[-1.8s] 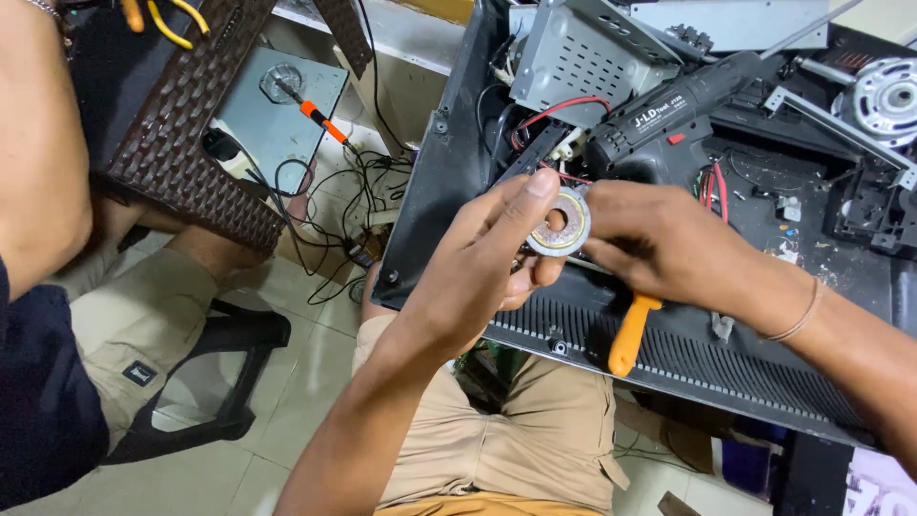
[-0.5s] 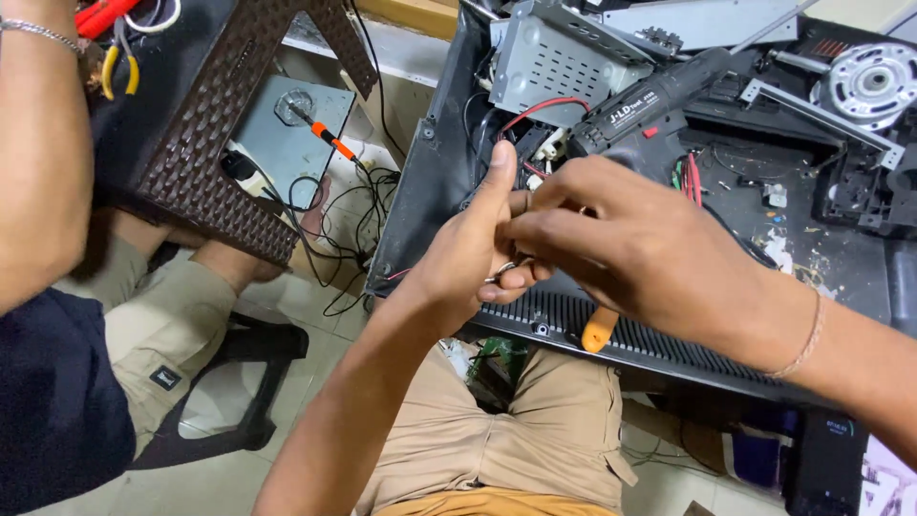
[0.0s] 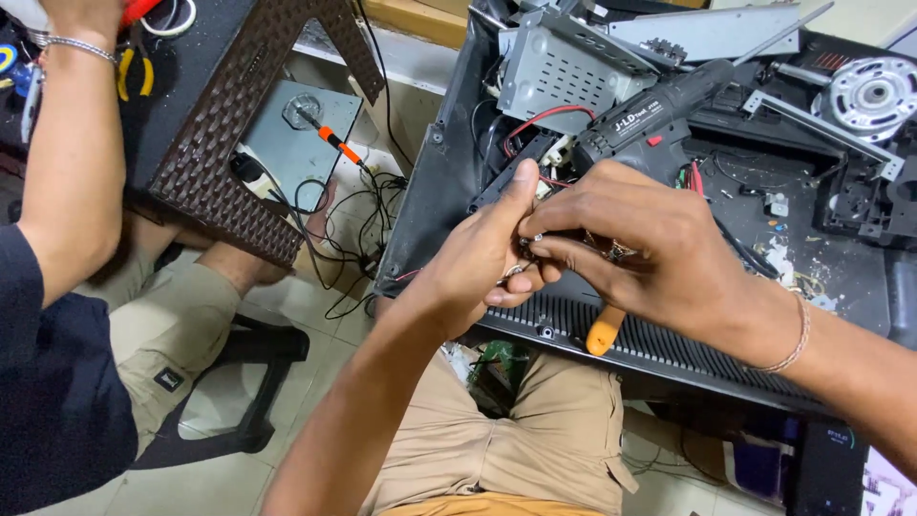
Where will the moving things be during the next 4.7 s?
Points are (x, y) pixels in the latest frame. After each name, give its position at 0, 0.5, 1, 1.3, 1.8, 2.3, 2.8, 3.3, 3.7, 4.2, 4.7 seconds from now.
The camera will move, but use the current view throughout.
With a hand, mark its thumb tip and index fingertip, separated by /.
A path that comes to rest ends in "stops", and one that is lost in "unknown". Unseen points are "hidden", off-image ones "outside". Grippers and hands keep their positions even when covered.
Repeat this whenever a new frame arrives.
round metal ring magnet: (533, 241) (536, 238) (546, 223) (553, 213) (561, 217) (571, 208) (582, 216) (577, 212) (572, 202) (572, 202) (578, 197)
bunch of small screws: (516, 268) (516, 268) (517, 258) (519, 251) (516, 258) (512, 266) (512, 265) (516, 248) (519, 233) (523, 214) (518, 221)
left hand: (528, 162)/(556, 247) (537, 180)/(579, 222) (542, 194)/(559, 210) (547, 195)/(564, 216) (570, 241)/(572, 225) (546, 238)/(573, 224) (553, 224)/(567, 226) (557, 208)/(562, 226) (555, 209)/(560, 223) (566, 213)/(562, 220) (554, 222)/(548, 238)
right hand: (533, 252)/(525, 231) (556, 236)/(545, 217) (555, 265)/(532, 201) (580, 219)/(578, 169) (584, 245)/(551, 193) (592, 233)/(566, 181) (587, 242)/(558, 181) (579, 247)/(553, 179) (581, 231)/(548, 174) (582, 229)/(551, 174) (590, 211)/(553, 172)

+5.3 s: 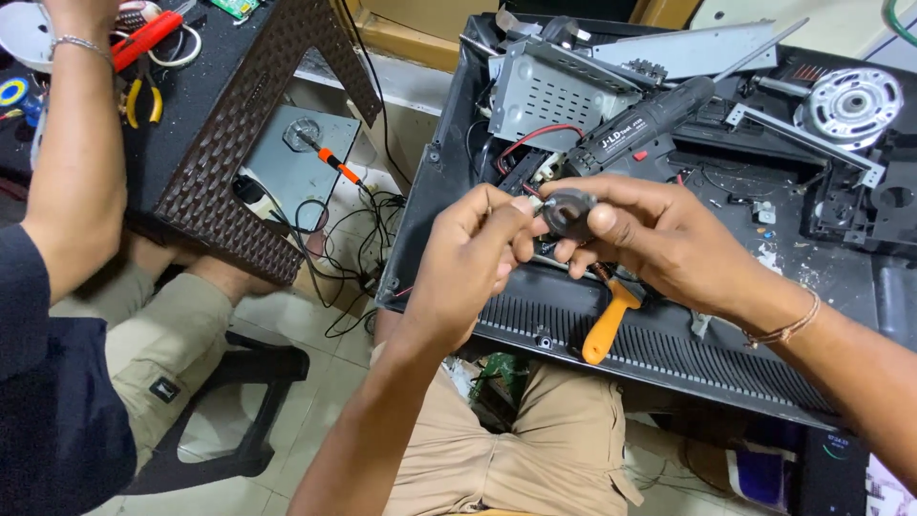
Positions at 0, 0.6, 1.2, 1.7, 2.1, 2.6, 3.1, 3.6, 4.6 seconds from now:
round metal ring magnet: (570, 214) (564, 228) (582, 214) (586, 216) (629, 171) (656, 238) hidden hidden hidden
bunch of small screws: (513, 245) (513, 255) (508, 230) (508, 241) (508, 243) (504, 240) (533, 226) hidden hidden
left hand: (528, 202)/(534, 229) (533, 223)/(534, 240) (557, 218)/(544, 244) (565, 236)/(562, 250) (562, 235)/(545, 261) (558, 238)/(565, 239) (577, 233)/(559, 254) (549, 186)/(547, 220) (896, 256)/(873, 265)
right hand: (595, 221)/(546, 194) (574, 259)/(550, 196) (566, 253)/(569, 183) (573, 254)/(579, 190) (604, 198)/(641, 138) (633, 266)/(650, 217) (659, 340)/(704, 308) (677, 359)/(707, 336) (706, 390)/(700, 359)

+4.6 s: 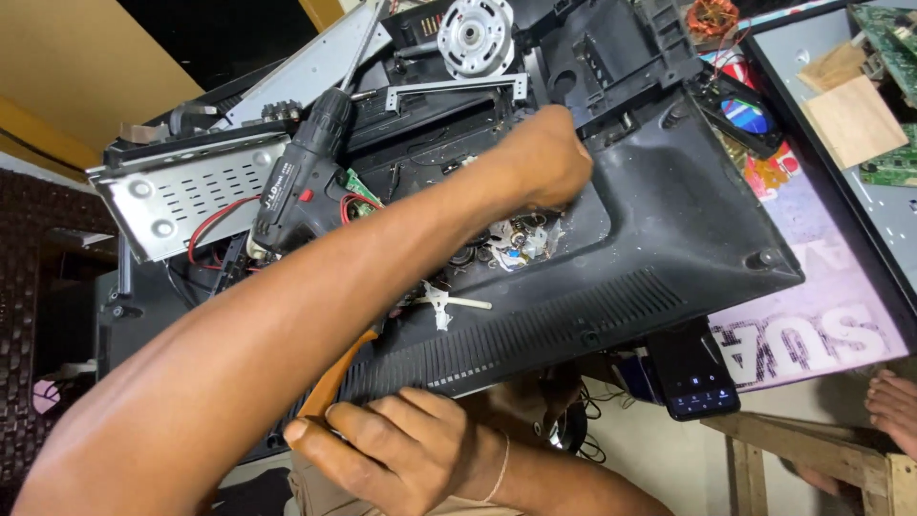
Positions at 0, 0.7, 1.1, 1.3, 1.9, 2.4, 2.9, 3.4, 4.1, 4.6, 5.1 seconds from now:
round metal ring magnet: hidden hidden (345, 378) (310, 379) (62, 274) (142, 211) (122, 213) stops
metal rotor with copper-colored shaft: (308, 287) (308, 287) (308, 287) (308, 287) (308, 287) (308, 287) (308, 287) (314, 287) (286, 302) (195, 371) (138, 398)
left hand: (572, 148)/(571, 161) (567, 132)/(575, 171) (252, 266)/(294, 244) (248, 403)/(274, 352) (58, 281)/(61, 281) (113, 207)/(129, 202) (72, 215)/(74, 204) (295, 310)/(271, 290) (271, 307)/(247, 300) (182, 382)/(151, 366) (128, 411)/(67, 405)
right hand: (323, 452)/(297, 430) (316, 447)/(302, 426) (316, 398)/(355, 344) (292, 417)/(354, 339) (266, 412)/(276, 404) (267, 409)/(274, 410) (280, 400)/(287, 402) (285, 404)/(301, 402) (288, 415)/(295, 411) (284, 406)/(299, 401) (284, 443)/(289, 391)

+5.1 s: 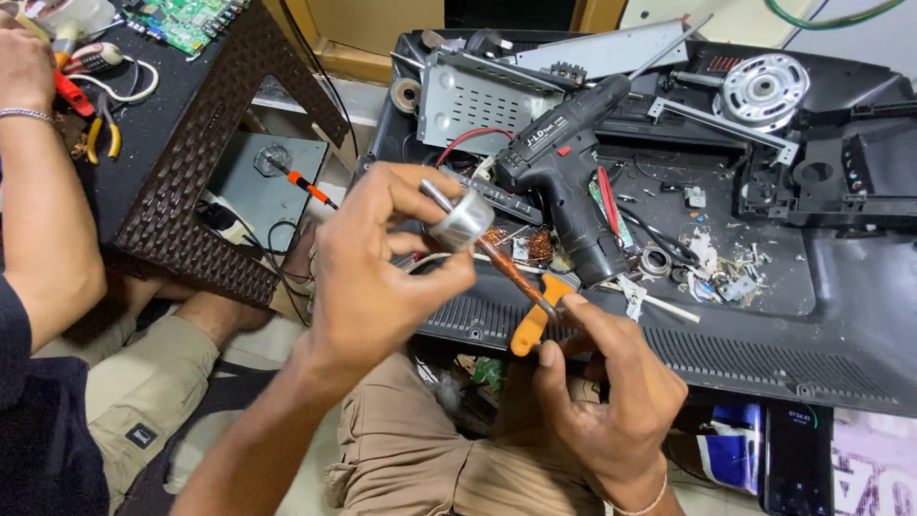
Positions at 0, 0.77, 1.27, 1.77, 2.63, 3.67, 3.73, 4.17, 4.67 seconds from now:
metal rotor with copper-colored shaft: (483, 244) (489, 281) (486, 116) (528, 42) (511, 45) hidden hidden hidden hidden
screwdriver with clear and red handle: (420, 255) (420, 255) (420, 255) (420, 255) (420, 255) (420, 255) (420, 255) (444, 246) (472, 235)
thick white cable: (430, 259) (430, 259) (430, 259) (430, 259) (430, 259) (430, 259) (430, 259) (430, 259) (495, 239)
left hand: (464, 250)/(444, 220) (488, 302)/(457, 238) (479, 118)/(448, 82) (516, 23)/outside (459, 201)/(485, 182) unknown
right hand: (552, 342)/(575, 303) (560, 324)/(573, 308) (565, 302)/(578, 285) (573, 308)/(572, 302) (559, 311)/(554, 309) (562, 325)/(555, 325) stops

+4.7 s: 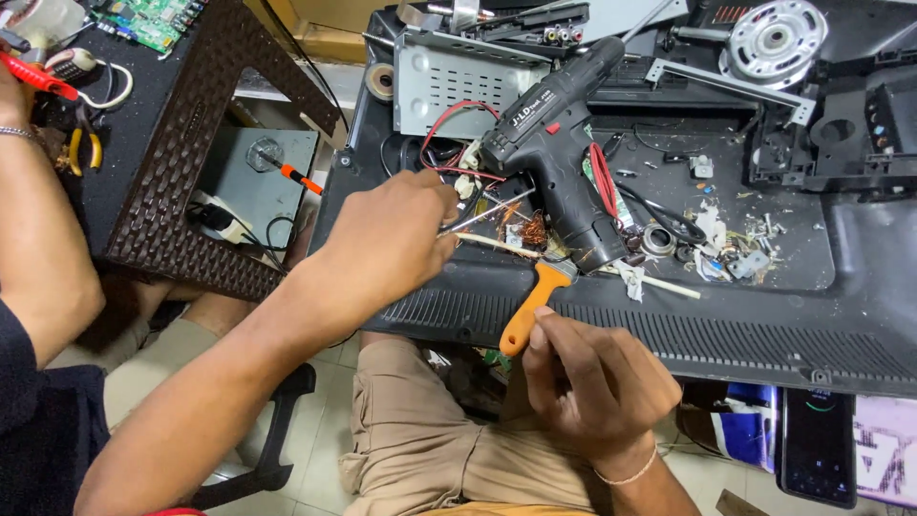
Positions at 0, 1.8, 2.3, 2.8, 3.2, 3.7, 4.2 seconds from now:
screwdriver with clear and red handle: (458, 226) hidden hidden hidden (481, 238) (738, 269) outside
thick white cable: (470, 238) (576, 20) (546, 24) (513, 28) stops
flat grey ribbon cable: hidden hidden hidden hidden (423, 14) (653, 150) hidden
left hand: (447, 243)/(443, 221) (496, 31)/(465, 34) unknown
right hand: (544, 324)/(543, 321) (543, 318)/(544, 309) (542, 318)/(543, 314) (548, 315)/(540, 311) (538, 320)/(576, 280) (767, 325)/(771, 285) outside

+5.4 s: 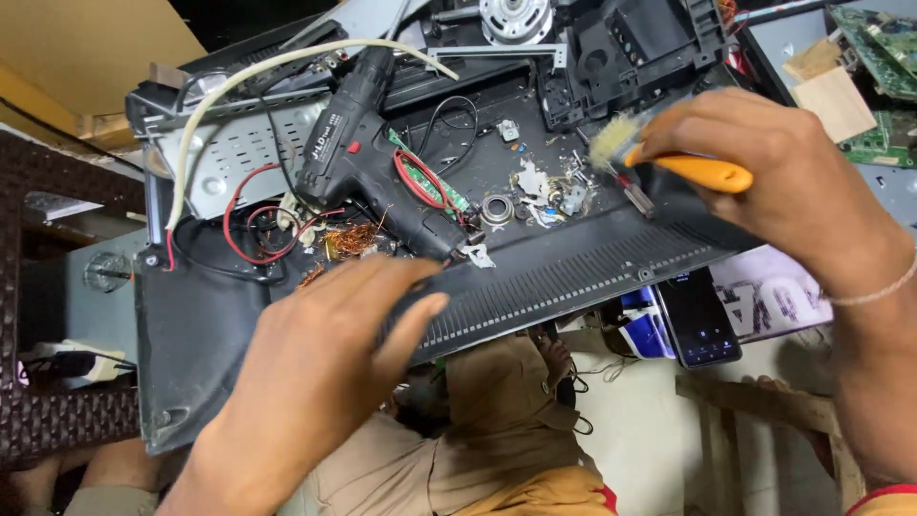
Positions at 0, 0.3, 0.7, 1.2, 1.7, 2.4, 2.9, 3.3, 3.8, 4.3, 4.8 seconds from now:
brush with orange handle: (676, 163) (689, 183) (635, 153) hidden hidden hidden hidden hidden hidden hidden hidden
white plastic scraps: (532, 182) (532, 182) (532, 182) (543, 205) (541, 204) (549, 171) (528, 189) (532, 177) (534, 156) (527, 156) (531, 173)
left hand: (439, 307)/(432, 275) (380, 317)/(383, 298) (381, 319)/(385, 301) (375, 320)/(379, 306) (376, 323)/(375, 302) (380, 320)/(378, 300) (376, 319)/(374, 303) stops
right hand: (656, 180)/(641, 158) (756, 188)/(673, 176) (643, 188)/(649, 171) (556, 209)/(543, 185) (548, 210)/(553, 199) (568, 173)/(557, 169) (544, 188)/(528, 191) (534, 193)/(532, 179) (538, 162)/(542, 161) (535, 163)/(528, 168) (539, 188)/(533, 177)

